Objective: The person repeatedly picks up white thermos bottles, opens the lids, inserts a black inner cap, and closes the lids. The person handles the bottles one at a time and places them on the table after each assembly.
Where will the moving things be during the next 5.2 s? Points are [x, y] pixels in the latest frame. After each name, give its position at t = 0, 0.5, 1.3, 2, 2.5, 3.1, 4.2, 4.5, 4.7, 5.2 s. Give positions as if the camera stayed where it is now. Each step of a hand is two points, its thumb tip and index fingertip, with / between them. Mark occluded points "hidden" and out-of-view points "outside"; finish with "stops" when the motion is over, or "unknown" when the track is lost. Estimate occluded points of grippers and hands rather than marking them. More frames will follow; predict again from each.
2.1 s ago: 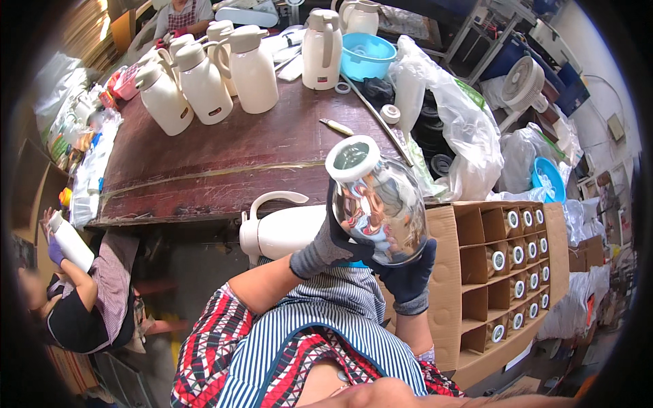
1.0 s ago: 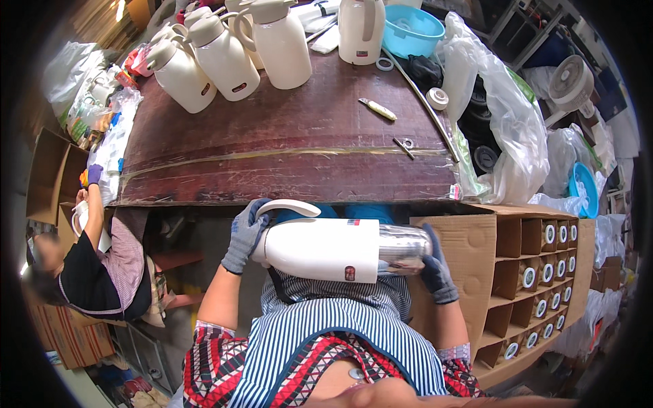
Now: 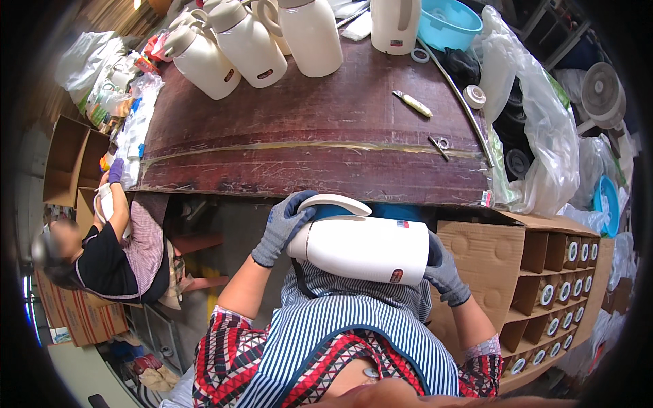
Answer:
white thermos jug: [361, 249] [363, 251] [360, 260] [354, 263] [296, 240] [243, 246] [330, 278] [358, 271] [356, 272] [347, 258]
silver glass liner: hidden hidden hidden hidden [326, 239] [227, 258] [329, 275] [371, 278] [362, 275] [349, 258]
black round base cap: hidden hidden hidden hidden hidden hidden [348, 185] [353, 193] [353, 191] [416, 149]
left hand: [315, 211]/[314, 196] [316, 213]/[316, 198] [314, 221]/[315, 203] [302, 228]/[303, 218] [314, 200]/[320, 197] [323, 189]/[327, 189] [318, 208]/[332, 203] [324, 212]/[334, 203] [320, 212]/[332, 208] [306, 213]/[317, 213]
right hand: [409, 269]/[418, 230] [401, 280]/[412, 237] [400, 277]/[403, 253] [390, 290]/[398, 257] [364, 265]/[347, 228] [513, 116]/[519, 117] [361, 202]/[338, 191] [356, 208]/[352, 182] [350, 207]/[354, 181] [441, 143]/[441, 135]

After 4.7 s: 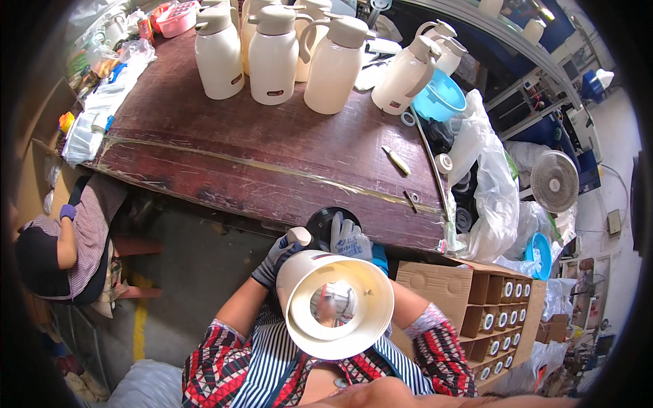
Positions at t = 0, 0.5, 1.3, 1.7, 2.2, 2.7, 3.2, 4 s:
white thermos jug: [332, 301] [319, 287] [308, 254] [314, 246] [324, 264] [331, 249] [346, 249] [359, 272]
silver glass liner: [334, 304] [318, 288] [319, 252] [342, 239] hidden hidden hidden hidden
black round base cap: [331, 226] [389, 198] [359, 203] [406, 212] [389, 268] [412, 252] hidden hidden
left hand: [300, 241]/[308, 239] [281, 239]/[290, 241] [249, 234]/[256, 236] [251, 230]/[256, 226] [268, 217]/[276, 227] [253, 216]/[251, 211] [284, 254]/[279, 250] [317, 283]/[319, 262]
right hand: [325, 240]/[334, 217] [413, 197]/[412, 190] [344, 221]/[364, 184] [385, 223]/[398, 182] [380, 326]/[383, 252] [414, 281]/[431, 212] [395, 263]/[399, 231] [403, 281]/[390, 258]

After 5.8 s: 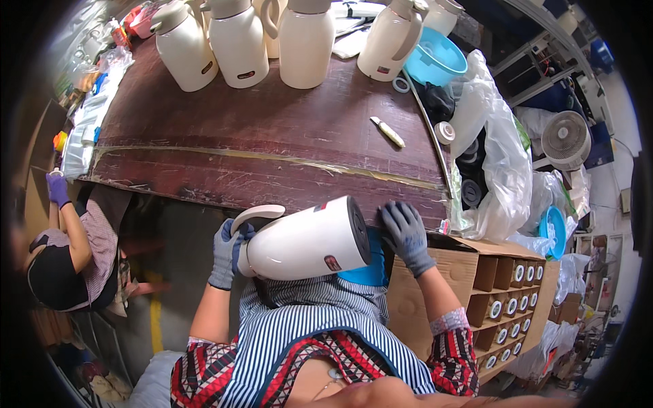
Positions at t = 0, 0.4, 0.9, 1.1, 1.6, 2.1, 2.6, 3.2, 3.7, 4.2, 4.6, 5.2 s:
white thermos jug: [301, 243] [296, 238] [298, 234] [300, 235] [302, 250] [353, 280] [360, 276] [347, 255] [358, 270] [345, 259] [349, 250] [339, 287]
black round base cap: [358, 231] [351, 230] [357, 223] [359, 226] [352, 233] [366, 241] [384, 252] [359, 233] [382, 251] [356, 238] [368, 227] [366, 270]
small metal T-shaped key: [399, 192] [399, 192] [399, 192] [399, 192] [399, 192] [399, 192] [399, 192] [396, 217] [393, 233] [392, 213] [392, 201] [391, 185]
left hand: [248, 225]/[248, 226] [246, 219]/[245, 221] [247, 217]/[247, 217] [251, 216]/[252, 216] [257, 236]/[251, 231] [298, 251]/[295, 245] [329, 250]/[330, 216] [334, 273]/[343, 213] [365, 290]/[374, 230] [341, 268]/[355, 214] [334, 235]/[349, 194] [349, 254]/[364, 246]
right hand: [385, 223]/[388, 199] [366, 234]/[364, 224] [389, 205]/[392, 191] [371, 229]/[370, 194] [350, 236]/[346, 198] [425, 280]/[412, 238] [394, 293]/[388, 253] [400, 222]/[402, 210] [392, 250]/[392, 231] [390, 234]/[370, 228] [387, 225]/[380, 183] [348, 301]/[342, 252]

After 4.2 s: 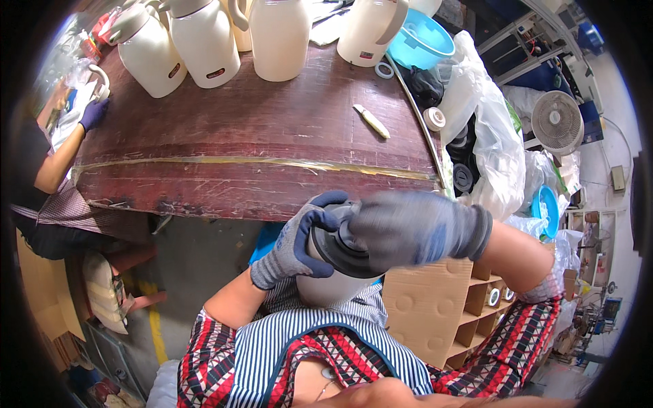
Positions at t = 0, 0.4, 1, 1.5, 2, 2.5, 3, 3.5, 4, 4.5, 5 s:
white thermos jug: [337, 267] [340, 257] [332, 295] [340, 266] [329, 246] [333, 249] [340, 279] [340, 301] [339, 294] [366, 290] [140, 157]
black round base cap: [347, 245] [359, 231] [359, 275] [360, 236] [334, 227] [339, 228] [361, 271] [373, 302] [376, 299] hidden hidden
small metal T-shaped key: [383, 214] [382, 199] [380, 180] [380, 180] [380, 180] [380, 180] [402, 265] [375, 308] [375, 310] hidden hidden
left hand: [333, 277]/[343, 218] [322, 244]/[335, 195] [340, 257]/[355, 246] [314, 212]/[338, 210] [319, 235]/[339, 204] [305, 187]/[339, 193] [330, 242]/[349, 231] [338, 272]/[364, 249] [342, 262]/[361, 246] [334, 257]/[336, 243] [164, 125]/[166, 125]
right hand: [382, 238]/[360, 234] [379, 227]/[369, 181] [343, 312]/[332, 262] [395, 278]/[382, 236] [368, 284]/[338, 251] [387, 213]/[383, 178] [407, 264]/[403, 254] [393, 315]/[381, 310] [383, 312]/[383, 301] [416, 299]/[415, 295] [396, 242]/[399, 236]

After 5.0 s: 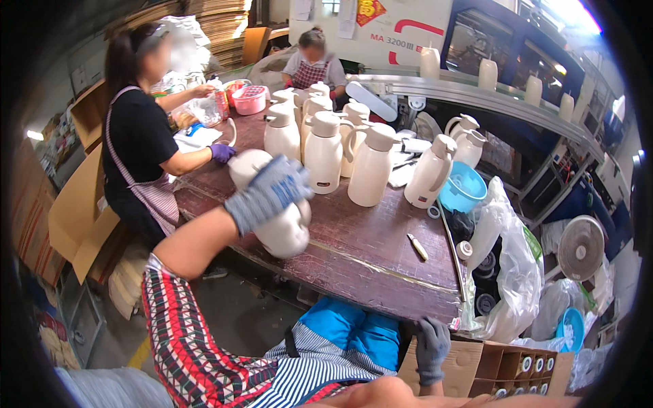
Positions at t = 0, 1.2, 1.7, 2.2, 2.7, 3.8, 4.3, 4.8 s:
white thermos jug: [271, 206] [230, 161] stops
white thermos jug: [371, 166] [372, 187] [359, 182] [349, 321] [404, 334] [328, 321] [340, 328] [339, 330]
silver glass liner: [498, 394] [498, 394] [498, 394] [502, 393] [513, 310] [415, 350] [395, 344] hidden
left hand: [296, 197]/[296, 197] [377, 170]/[378, 152] [346, 154]/[355, 151] [318, 279]/[316, 275] [464, 357]/[490, 275] [292, 285]/[297, 273] [310, 288]/[319, 272] [309, 289]/[320, 273]
right hand: [418, 329]/[421, 323] [393, 318]/[407, 299] [482, 379]/[497, 373] [497, 395]/[522, 380] [512, 335]/[556, 279] [438, 368]/[450, 346] [387, 344]/[398, 326] [373, 352]/[385, 326]

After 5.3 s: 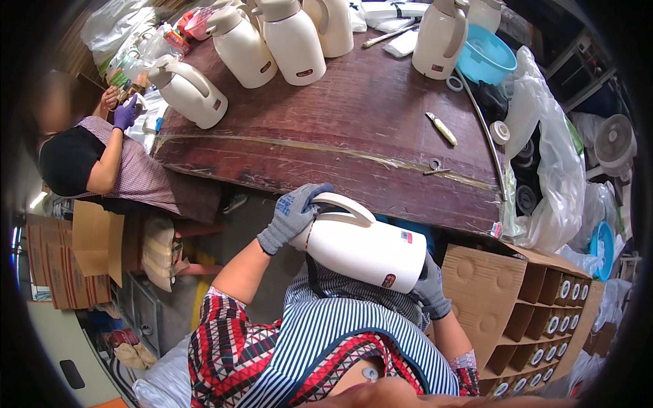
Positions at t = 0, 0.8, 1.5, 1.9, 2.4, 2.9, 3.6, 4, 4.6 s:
white thermos jug: [362, 251] [362, 257] [352, 260] [357, 248] [288, 232] [267, 242] [342, 283] [359, 291] [381, 284]
silver glass liner: hidden hidden hidden [383, 254] [304, 229] [269, 238] [334, 283] [354, 303] [384, 293]
black round base cap: hidden hidden hidden hidden hidden hidden [387, 195] [371, 202] [370, 200]
left hand: [317, 208]/[328, 186] [316, 215]/[327, 194] [299, 219]/[302, 200] [307, 205]/[315, 204] [318, 192]/[323, 192] [314, 205]/[318, 204] [330, 231]/[340, 224] [355, 208]/[359, 207] [359, 221]/[362, 212]
right hand: [392, 281]/[406, 245] [394, 286]/[401, 253] [379, 284]/[396, 250] [382, 272]/[389, 223] [526, 134]/[530, 139] [526, 142]/[532, 144] [395, 210]/[375, 194] [367, 222]/[376, 190] [367, 216]/[387, 191]

